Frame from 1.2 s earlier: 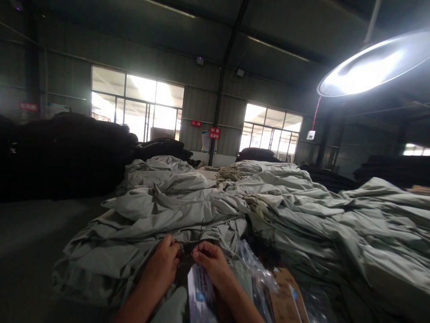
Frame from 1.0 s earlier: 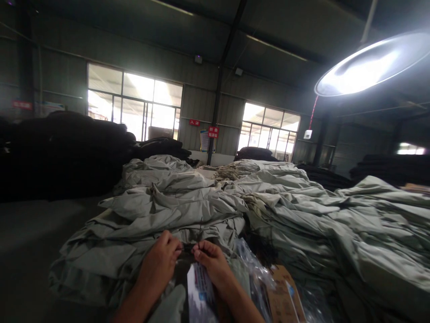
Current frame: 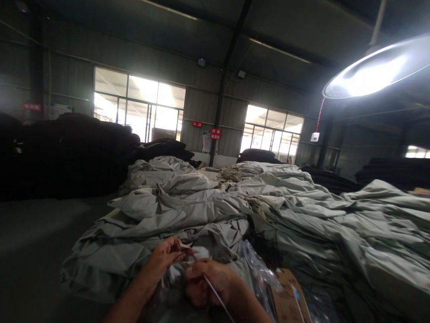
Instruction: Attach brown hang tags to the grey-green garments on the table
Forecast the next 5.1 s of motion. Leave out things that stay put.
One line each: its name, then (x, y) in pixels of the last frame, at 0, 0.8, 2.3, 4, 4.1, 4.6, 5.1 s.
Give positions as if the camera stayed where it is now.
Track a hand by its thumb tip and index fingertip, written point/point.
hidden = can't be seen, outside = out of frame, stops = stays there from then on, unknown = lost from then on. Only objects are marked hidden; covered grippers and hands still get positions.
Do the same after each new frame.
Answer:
hang tag bundle with mountain print: (216, 296) (208, 294) (196, 277) (199, 271) stops
grey-green garment: (176, 296) (180, 292) (220, 274) stops
left hand: (190, 253)/(179, 251) (181, 253)/(186, 254) (193, 221)/(190, 218) (199, 229)/(196, 238) (195, 225)/(197, 246) (197, 225)/(192, 252) (204, 231)/(197, 259)
right hand: (187, 269)/(200, 281) (200, 253)/(189, 263) unknown

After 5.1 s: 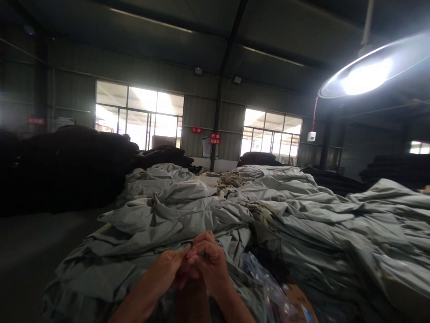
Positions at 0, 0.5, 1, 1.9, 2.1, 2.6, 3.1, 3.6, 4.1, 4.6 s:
hang tag bundle with mountain print: (193, 299) (177, 296) (185, 296) (185, 295) (185, 296) (186, 295) (190, 293) (195, 293) (183, 294) (239, 281)
left hand: (197, 247)/(191, 280) (184, 259)/(179, 263) (182, 254)/(183, 259) (188, 248)/(187, 251) (188, 248)/(188, 250) (187, 246)/(189, 254) (186, 245)/(186, 248) (180, 253)/(172, 265) (172, 235)/(161, 253) (184, 266)/(186, 271)
right hand: (189, 260)/(186, 259) (184, 262)/(181, 265) (189, 253)/(190, 255) (188, 249)/(191, 250) (190, 249)/(194, 253) (191, 249)/(194, 253) (190, 249)/(193, 252) (189, 258)/(193, 258) (182, 280)/(186, 256) (213, 257)/(212, 260)

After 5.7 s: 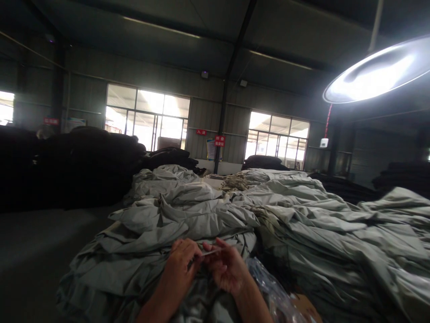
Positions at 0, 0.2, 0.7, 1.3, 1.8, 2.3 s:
hang tag bundle with mountain print: (210, 253) (201, 248) (198, 261) (205, 255) (205, 255) hidden
grey-green garment: (202, 298) (202, 298) (202, 298) outside (209, 307) (196, 212)
left hand: (198, 254)/(202, 260) (188, 254)/(195, 258) (186, 260)/(190, 262) outside unknown
right hand: (217, 240)/(207, 245) (227, 227)/(215, 230) (202, 271)/(199, 260) outside/(226, 291) (256, 283)/(248, 289) (214, 224)/(213, 204)

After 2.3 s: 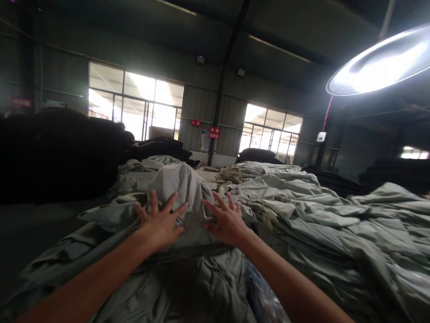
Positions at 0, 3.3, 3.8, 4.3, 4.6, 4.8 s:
grey-green garment: (188, 211) (165, 216) stops
brown and white hang tag bundle: hidden hidden (248, 299) outside outside outside

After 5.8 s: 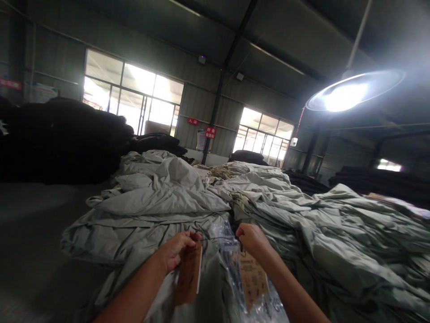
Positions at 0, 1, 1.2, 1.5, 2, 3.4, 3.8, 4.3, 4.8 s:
brown and white hang tag bundle: (189, 271) (194, 237) (191, 231) (184, 231) (179, 242) (171, 248) stops
small blue-white tag: (226, 227) (238, 220) hidden hidden hidden (197, 210) (193, 211) stops
left hand: (195, 245)/(198, 238) (186, 226)/(184, 222) (183, 223)/(183, 221) (179, 225)/(181, 223) (176, 222)/(179, 224) (191, 212)/(185, 219) (190, 213)/(183, 219) stops
right hand: (243, 238)/(236, 237) (242, 224)/(233, 222) (209, 239)/(203, 235) (195, 245)/(187, 240) (205, 240)/(199, 244) (196, 211)/(194, 206) (195, 215)/(191, 206) stops

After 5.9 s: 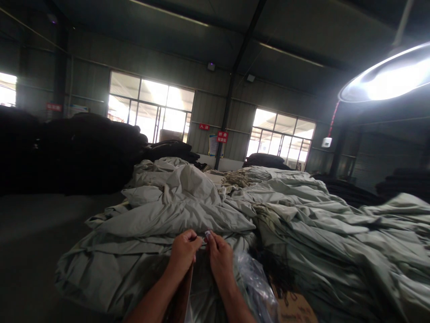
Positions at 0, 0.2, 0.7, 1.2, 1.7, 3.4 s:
brown and white hang tag bundle: (183, 292) (183, 292) (183, 294) (181, 293) (186, 293) outside
grey-green garment: (204, 292) (204, 292) (204, 292) (204, 292) (204, 292) outside
left hand: (201, 238)/(198, 246) (201, 238)/(198, 245) (202, 241)/(201, 246) (202, 237)/(200, 242) (201, 234)/(203, 240) (167, 276)/(172, 288)
right hand: (208, 233)/(204, 234) (213, 231)/(202, 235) (203, 240)/(204, 238) (206, 237)/(203, 235) (207, 235)/(207, 241) (204, 269)/(196, 278)

